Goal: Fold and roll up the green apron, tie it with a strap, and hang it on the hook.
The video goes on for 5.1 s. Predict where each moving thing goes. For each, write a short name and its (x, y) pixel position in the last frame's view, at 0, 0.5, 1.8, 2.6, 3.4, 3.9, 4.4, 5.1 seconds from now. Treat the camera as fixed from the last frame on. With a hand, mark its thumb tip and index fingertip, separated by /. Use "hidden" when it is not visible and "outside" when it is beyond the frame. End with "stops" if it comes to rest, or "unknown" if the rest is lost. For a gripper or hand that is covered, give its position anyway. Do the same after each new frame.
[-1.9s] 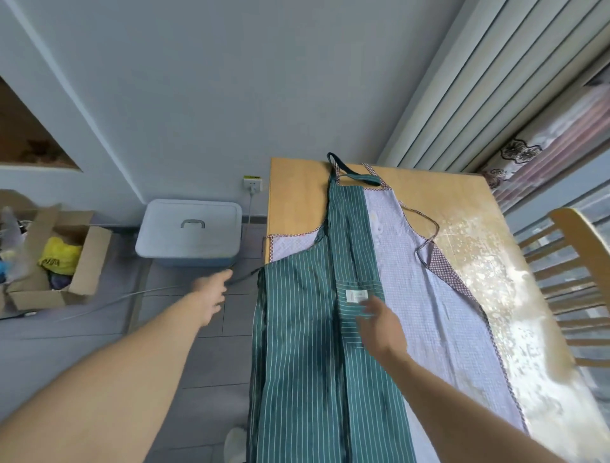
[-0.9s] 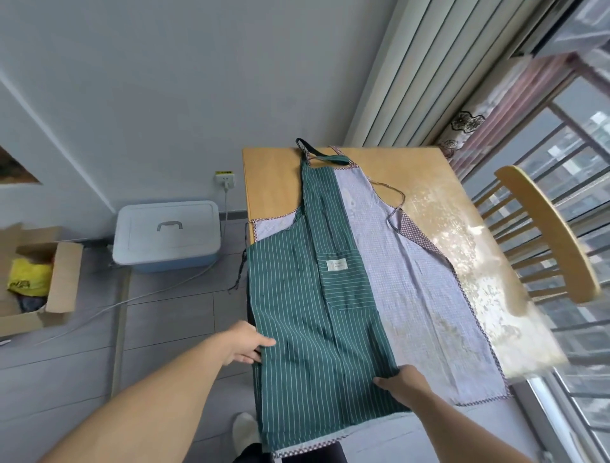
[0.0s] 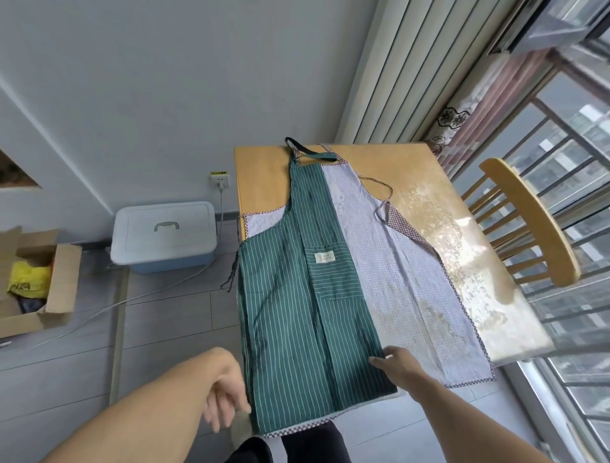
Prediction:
green striped apron: (307, 294) (292, 293) (267, 306) (343, 306) (367, 343) (349, 322) (362, 304) (355, 330)
right hand: (369, 358)/(385, 352) (333, 348)/(318, 299) (280, 379)/(291, 374) (407, 359)/(399, 373) (379, 300)/(361, 314) (368, 325)/(381, 319) (382, 268)/(384, 270) (373, 336)/(379, 344)

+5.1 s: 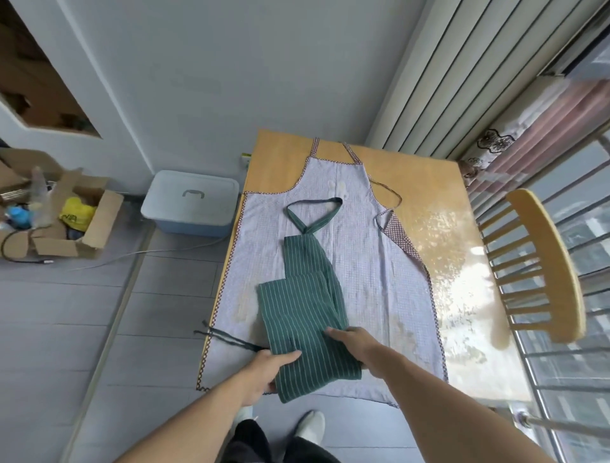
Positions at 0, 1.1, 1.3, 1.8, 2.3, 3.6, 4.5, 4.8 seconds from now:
green striped apron: (309, 320) (322, 312) (319, 311) (323, 305) (319, 299) (318, 296) (317, 308) (314, 305)
left hand: (303, 354)/(301, 358) (312, 267)/(301, 266) (300, 258)/(283, 249) (326, 251)/(308, 253) (310, 242)/(295, 240) (316, 252)/(303, 244) (323, 292)/(320, 259) (316, 267)/(350, 259)
right hand: (324, 330)/(331, 342) (336, 278)/(334, 281) (334, 277)/(335, 282) (345, 289)/(352, 280) (334, 261)/(332, 259) (326, 267)/(330, 262) (352, 330)/(357, 352) (352, 332)/(354, 341)

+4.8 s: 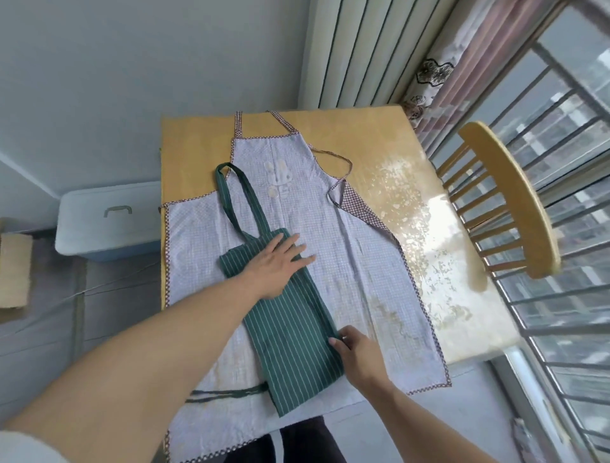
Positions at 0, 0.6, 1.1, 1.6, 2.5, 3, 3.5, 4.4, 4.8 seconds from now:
green striped apron: (283, 320) (284, 318) (287, 316) (290, 322) (258, 296) stops
left hand: (274, 274)/(312, 253) (287, 250)/(281, 238) (282, 242)/(260, 241) (265, 266)/(264, 233) (194, 260)/(232, 275) (249, 289)/(228, 285) (246, 283)/(221, 281) (201, 279)/(201, 273) (282, 349)/(255, 287)
right hand: (332, 337)/(337, 346) (339, 331)/(344, 355) (338, 328)/(348, 351) (330, 345)/(346, 358) (291, 259)/(287, 265) (275, 273)/(296, 276) (285, 281)/(299, 288) (283, 293)/(291, 276) (302, 311)/(267, 294)

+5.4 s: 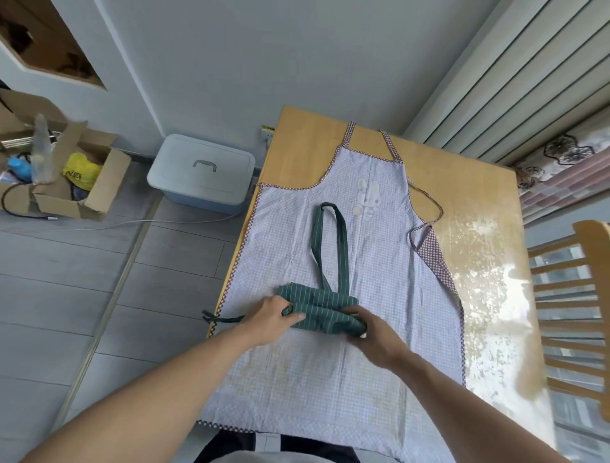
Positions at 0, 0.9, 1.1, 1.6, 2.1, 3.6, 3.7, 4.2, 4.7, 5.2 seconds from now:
green striped apron: (321, 309) (323, 320) (327, 324) (345, 327) (371, 295) (465, 398) (472, 405) (485, 386) (514, 373) (488, 330)
left hand: (303, 314)/(288, 324) (313, 310)/(295, 305) (317, 307)/(294, 313) (356, 313)/(351, 320) (384, 265)/(379, 275) (458, 320)/(448, 323) (503, 349)/(475, 352) (444, 296)/(456, 305) (540, 404)/(522, 291) (485, 337)/(494, 294)
right hand: (340, 335)/(340, 319) (349, 315)/(353, 312) (357, 317)/(353, 312) (370, 291)/(367, 281) (400, 289)/(409, 291) (472, 392)/(463, 349) (467, 393)/(464, 358) (499, 392)/(483, 364) (523, 351)/(477, 337) (508, 347)/(497, 313)

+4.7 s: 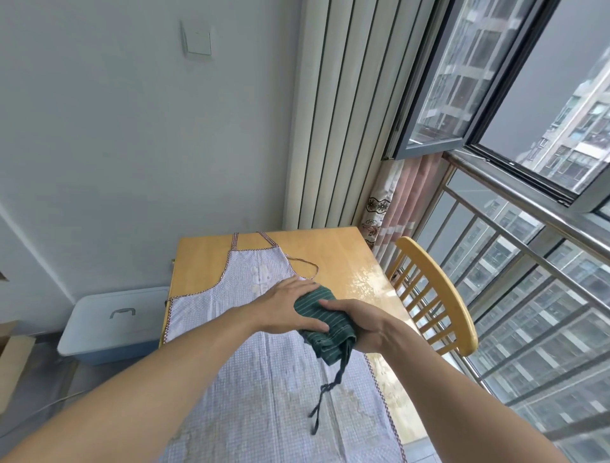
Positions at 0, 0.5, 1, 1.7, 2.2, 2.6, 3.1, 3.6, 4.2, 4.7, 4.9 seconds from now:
green striped apron: (327, 325) (304, 308) (309, 291) (305, 289) (315, 301) (315, 293) (321, 298) (311, 321) (306, 332) (299, 304) (310, 306)
left hand: (330, 329)/(319, 281) (301, 311)/(303, 288) (314, 286)/(313, 285) (305, 288)/(310, 290) (316, 275)/(329, 295) (308, 267)/(315, 280) (325, 287)/(321, 282) (310, 306)/(312, 305) (310, 308)/(305, 316) (287, 283)/(289, 304) (298, 283)/(302, 308)
right hand: (317, 307)/(309, 318) (311, 309)/(307, 297) (316, 281)/(318, 286) (311, 291)/(308, 275) (303, 287)/(326, 285) (317, 290)/(325, 273) (330, 297)/(330, 274) (345, 320)/(340, 316) (322, 304)/(330, 306) (325, 314)/(329, 336) (305, 335)/(302, 357)

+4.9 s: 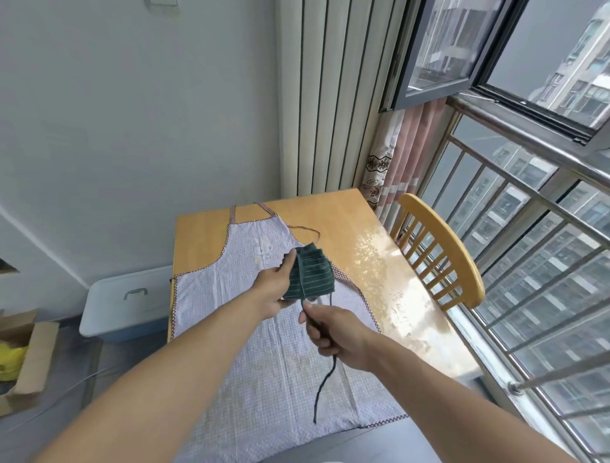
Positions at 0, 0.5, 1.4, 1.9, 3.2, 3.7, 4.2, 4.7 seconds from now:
green striped apron: (309, 273) (314, 277) (329, 270) (313, 249) (296, 263) (311, 300) (295, 270) (304, 271)
left hand: (295, 250)/(302, 275) (307, 267)/(309, 267) (320, 263)/(326, 243) (303, 240)/(300, 228) (298, 259)/(293, 244) (310, 289)/(310, 278) (290, 260)/(287, 250) (301, 265)/(302, 253)
right hand: (305, 302)/(304, 323) (351, 293)/(347, 295) (350, 267)/(353, 277) (349, 256)/(345, 259) (314, 272)/(318, 267) (337, 233)/(335, 249) (327, 297)/(320, 289) (315, 246)/(306, 254)

